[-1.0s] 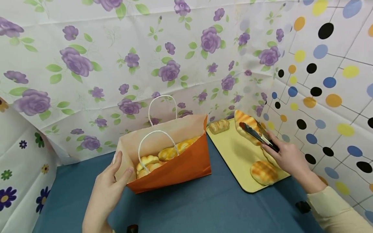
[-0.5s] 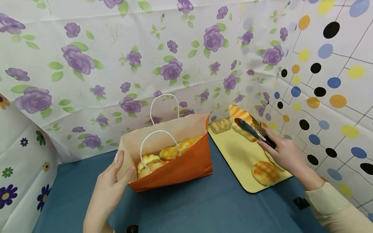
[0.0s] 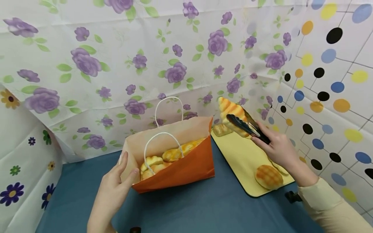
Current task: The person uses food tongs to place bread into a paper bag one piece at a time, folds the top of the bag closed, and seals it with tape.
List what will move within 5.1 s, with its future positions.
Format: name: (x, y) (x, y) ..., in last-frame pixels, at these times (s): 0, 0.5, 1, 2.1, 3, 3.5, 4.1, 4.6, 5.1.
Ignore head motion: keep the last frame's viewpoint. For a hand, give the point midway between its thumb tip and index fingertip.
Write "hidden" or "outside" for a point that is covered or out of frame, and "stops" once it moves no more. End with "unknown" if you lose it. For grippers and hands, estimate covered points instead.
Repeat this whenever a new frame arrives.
black and red food tongs: (251, 127) (223, 117) (199, 129) (185, 148) (185, 151) (182, 149) stops
orange striped croissant: (234, 116) (198, 109) (176, 132) (170, 163) stops
right hand: (249, 130) (223, 118) (197, 128) (184, 150) (184, 153) (185, 152) (183, 152) (182, 150) (179, 147)

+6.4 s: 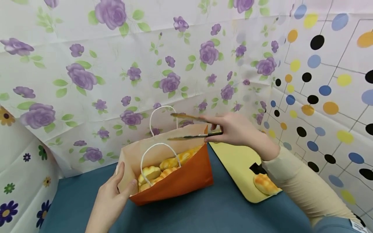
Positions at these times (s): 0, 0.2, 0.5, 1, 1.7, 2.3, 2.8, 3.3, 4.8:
black and red food tongs: (197, 128) (216, 123) (241, 125) (263, 137) (280, 153) (284, 171) (284, 178) (285, 180) (282, 176)
right hand: (199, 129) (217, 126) (240, 129) (263, 140) (279, 156) (284, 172) (285, 177) stops

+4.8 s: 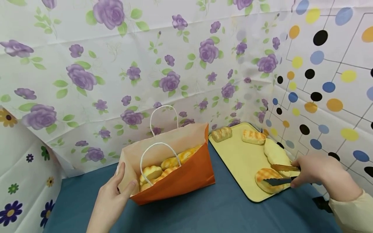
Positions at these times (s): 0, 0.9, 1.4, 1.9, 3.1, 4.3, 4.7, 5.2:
black and red food tongs: (284, 175) (285, 176) (277, 153) (275, 143) (232, 121) (202, 137) (197, 137) (200, 142)
round crosshatched bun: (269, 181) (266, 178) (251, 146) (248, 133) (204, 117) (184, 147) (183, 148) (189, 157)
right hand: (286, 178) (285, 176) (277, 155) (277, 146) (238, 124) (206, 133) (201, 135) (201, 142)

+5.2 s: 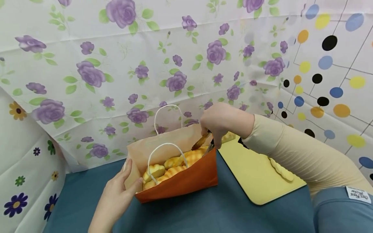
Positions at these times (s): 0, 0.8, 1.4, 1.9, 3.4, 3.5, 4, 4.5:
black and red food tongs: (206, 142) (207, 143) (205, 139) (208, 133) (281, 152) (285, 155) (295, 170) (290, 174)
pale yellow braided bread: (282, 169) (282, 169) (282, 169) (282, 169) (282, 169) (282, 169) (282, 169) (277, 159)
right hand: (206, 142) (208, 141) (208, 137) (211, 131) (282, 156) (287, 160) (296, 174) (290, 176)

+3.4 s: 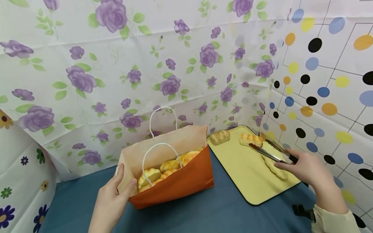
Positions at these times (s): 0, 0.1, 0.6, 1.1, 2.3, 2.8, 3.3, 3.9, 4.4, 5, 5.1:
black and red food tongs: (274, 151) (278, 154) (288, 169) (284, 172) (272, 155) (265, 141) (254, 126) (244, 122) (232, 122) (209, 122) (207, 122)
pale yellow braided bread: (275, 162) (275, 162) (275, 162) (271, 158) (254, 137) (241, 118) (227, 103) (210, 99) (195, 104) (172, 111) (169, 113)
right hand: (276, 155) (281, 158) (289, 172) (283, 175) (273, 159) (264, 144) (254, 132) (244, 128) (233, 127) (214, 125) (212, 126)

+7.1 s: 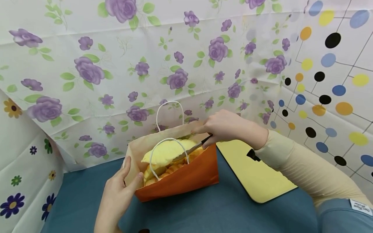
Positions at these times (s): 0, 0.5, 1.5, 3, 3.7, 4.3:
black and red food tongs: (193, 144) (187, 149) (185, 151) (189, 138) (241, 120) (264, 133)
pale yellow braided bread: (168, 152) (165, 158) stops
right hand: (196, 141) (194, 147) (184, 148) (193, 137) (243, 122) (262, 133)

